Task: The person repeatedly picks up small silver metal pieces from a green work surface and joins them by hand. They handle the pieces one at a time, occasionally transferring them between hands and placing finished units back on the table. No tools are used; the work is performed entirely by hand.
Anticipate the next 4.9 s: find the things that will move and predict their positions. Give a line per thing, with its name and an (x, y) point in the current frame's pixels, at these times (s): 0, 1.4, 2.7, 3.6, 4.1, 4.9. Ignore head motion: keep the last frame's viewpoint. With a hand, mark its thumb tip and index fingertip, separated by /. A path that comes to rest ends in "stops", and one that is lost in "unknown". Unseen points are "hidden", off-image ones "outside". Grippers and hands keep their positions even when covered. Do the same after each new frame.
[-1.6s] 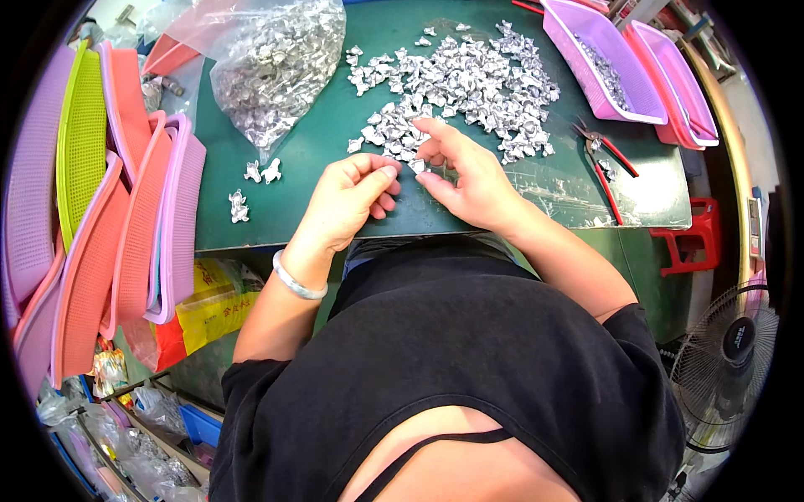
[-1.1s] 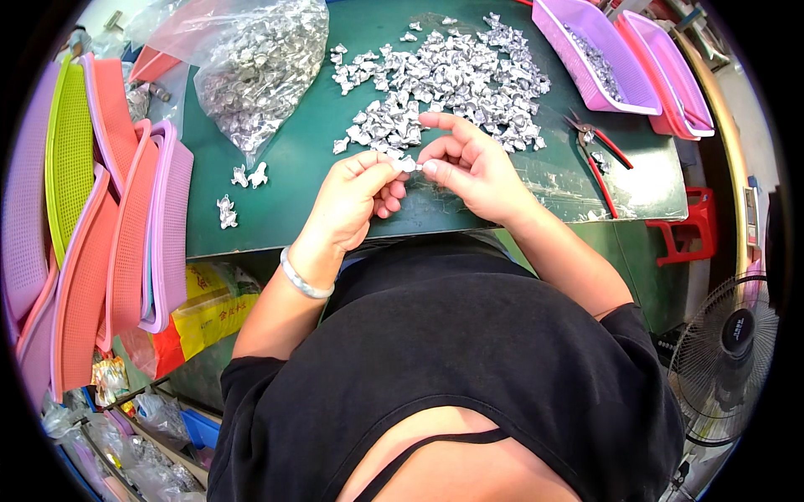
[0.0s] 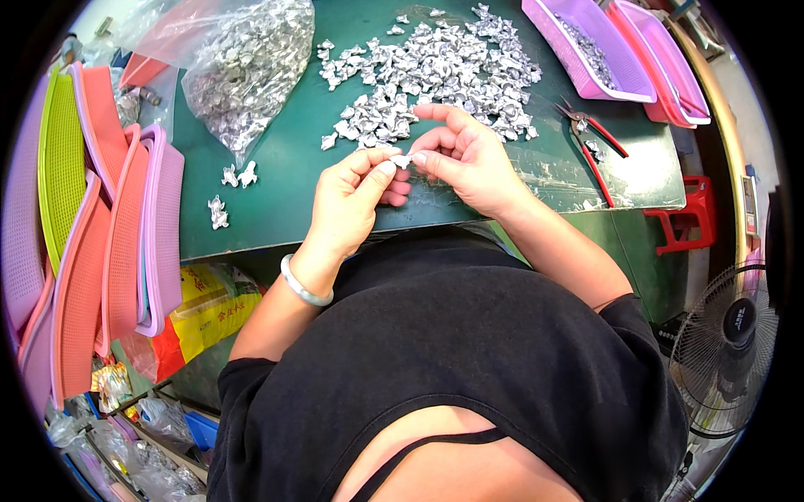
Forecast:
right hand: (418, 156)/(415, 115) (416, 160)/(395, 123) (429, 142)/(419, 104) (416, 122)/(404, 86) (417, 137)/(406, 90) (419, 152)/(408, 111)

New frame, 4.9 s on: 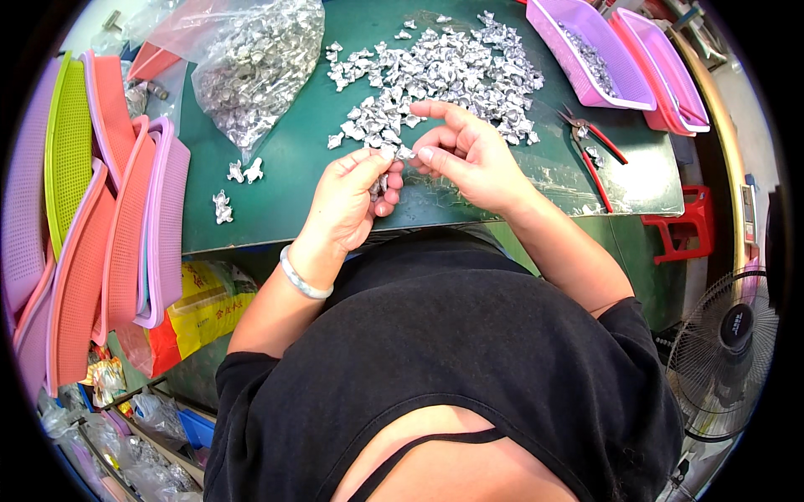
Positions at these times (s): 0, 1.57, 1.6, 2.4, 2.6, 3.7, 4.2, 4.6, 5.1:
small silver metal piece: hidden (409, 131) (407, 135) (404, 149) (404, 150) hidden hidden hidden hidden
small silver metal piece: hidden hidden hidden hidden hidden hidden (396, 144) (408, 149) (415, 157)
left hand: (387, 151)/(394, 165) (383, 154)/(393, 158) (383, 153)/(394, 157) (388, 151)/(398, 161) (387, 150)/(398, 162) (366, 158)/(377, 162) (393, 146)/(403, 155) (395, 152)/(401, 163) (404, 158)/(407, 168)
right hand: (424, 153)/(414, 113) (422, 126)/(406, 88) (421, 129)/(406, 88) (425, 144)/(408, 113) (425, 145)/(408, 113) (425, 116)/(408, 84) (428, 146)/(416, 99) (440, 143)/(428, 103) (434, 148)/(425, 116)

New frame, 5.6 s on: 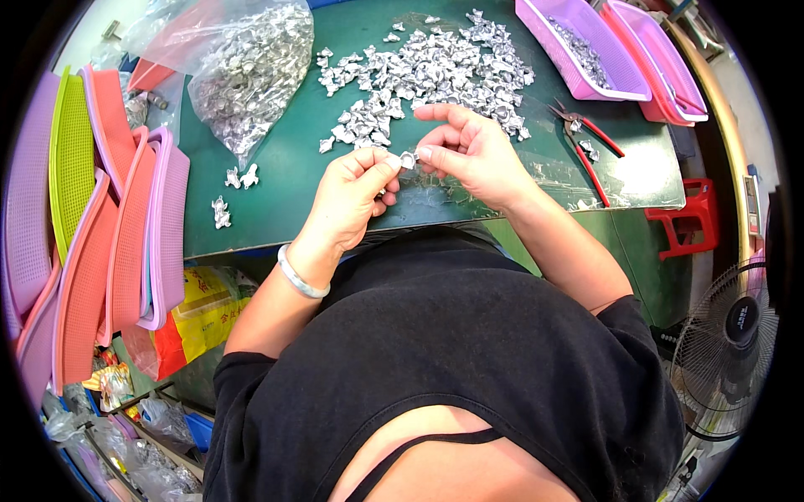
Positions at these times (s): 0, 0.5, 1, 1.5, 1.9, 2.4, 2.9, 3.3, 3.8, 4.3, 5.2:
left hand: (394, 158)/(398, 168) (394, 159)/(404, 155) (392, 162)/(402, 148) (389, 163)/(400, 156) (391, 170)/(403, 165) (372, 170)/(389, 162) (372, 163)/(391, 165) (382, 154)/(394, 165) (379, 158)/(389, 171) (387, 167)/(389, 165) (369, 162)/(377, 163)
right hand: (423, 153)/(415, 118) (426, 155)/(422, 110) (428, 155)/(425, 104) (427, 157)/(423, 109) (435, 81)/(422, 57) (401, 43)/(393, 24) (411, 116)/(391, 92) (408, 157)/(382, 120) (418, 150)/(402, 115) (419, 158)/(402, 120) (409, 148)/(393, 108)

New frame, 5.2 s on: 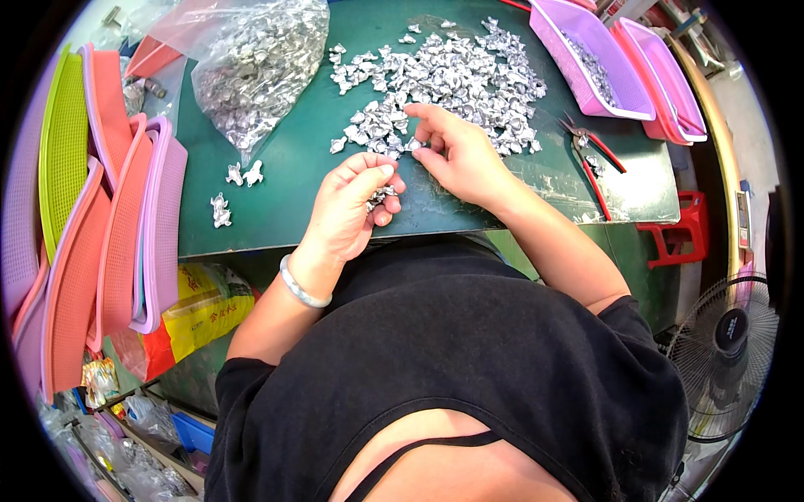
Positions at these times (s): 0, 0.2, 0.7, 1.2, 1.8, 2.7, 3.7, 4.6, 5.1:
small silver metal piece: (413, 146) (410, 157) (408, 161) (412, 166) (412, 167) (416, 166) (424, 173) (422, 182) (429, 182)
handful of silver metal pieces: (379, 196) (390, 194) (390, 195) (396, 196) (397, 197) (396, 202) (397, 208) (396, 215) (405, 213)
left hand: (384, 166)/(391, 167) (394, 160)/(400, 166) (398, 165)/(401, 169) (403, 167)/(404, 170) (404, 169)/(406, 170) (404, 167)/(414, 177) (408, 174)/(414, 179) (405, 182)/(410, 185) (417, 186)/(416, 185)
right hand: (422, 153)/(410, 112) (422, 163)/(406, 115) (437, 154)/(420, 120) (429, 155)/(417, 127) (429, 162)/(421, 122) (435, 165)/(428, 115) (441, 173)/(435, 130) stops

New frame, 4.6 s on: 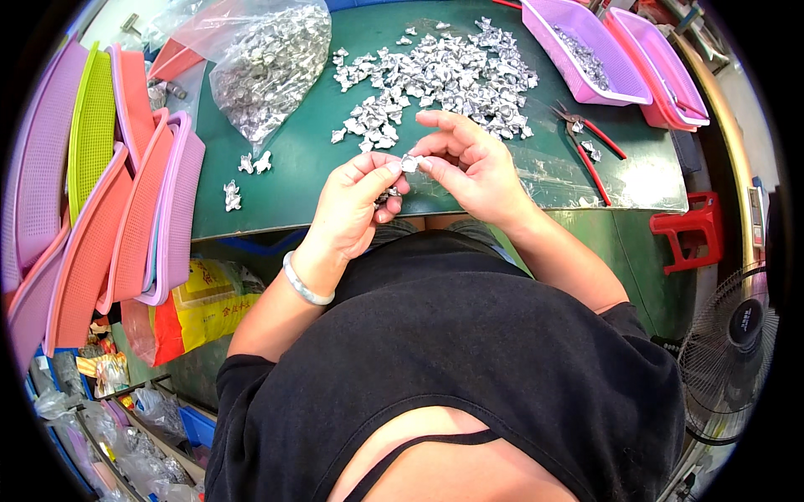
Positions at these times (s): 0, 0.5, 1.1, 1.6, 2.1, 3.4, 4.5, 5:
handful of silver metal pieces: (387, 195) (395, 193) (374, 185) (376, 190) (383, 186) (389, 180) (385, 180) (383, 176)
left hand: (395, 163)/(400, 167) (406, 166)/(406, 167) (381, 159)/(393, 155) (384, 165)/(393, 155) (390, 162)/(401, 153) (396, 146)/(401, 154) (393, 153)/(407, 147) (389, 143)/(400, 147)
right hand: (427, 163)/(422, 122) (432, 160)/(425, 119) (606, 53)/(617, 38) (458, 110)/(451, 84) (462, 100)/(455, 80) (424, 146)/(411, 124) (438, 126)/(434, 92) (431, 111)/(414, 88)

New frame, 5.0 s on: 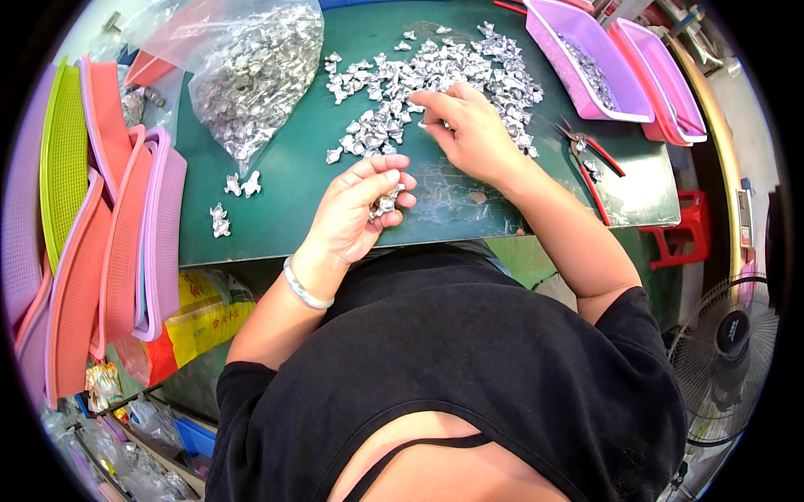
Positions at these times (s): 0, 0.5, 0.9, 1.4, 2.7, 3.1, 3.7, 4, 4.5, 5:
small silver metal piece: (423, 124) (404, 160) (409, 166) (412, 165) hidden hidden hidden hidden hidden hidden
small silver metal piece: hidden hidden hidden hidden (411, 158) (412, 159) (413, 162) (413, 164) (380, 188) hidden
handful of silver metal pieces: (384, 202) (385, 198) (391, 201) (391, 200) (389, 196) (386, 199) (387, 200) (387, 202) (367, 202) (368, 199)
left hand: (391, 166)/(402, 169) (393, 163)/(400, 169) (400, 168)/(404, 175) (398, 165)/(409, 166) (396, 156)/(403, 167) (395, 159)/(401, 171) (397, 162)/(404, 174) (401, 169)/(402, 168) (365, 171)/(375, 164) (366, 161)/(381, 166)
right hand: (433, 128)/(417, 104) (437, 147)/(426, 114) (425, 157)/(414, 128) (428, 162)/(422, 119) (419, 144)/(398, 106) (426, 153)/(411, 122) (428, 154)/(412, 129) (428, 161)/(412, 131) (423, 131)/(405, 98) (408, 126)/(389, 93)

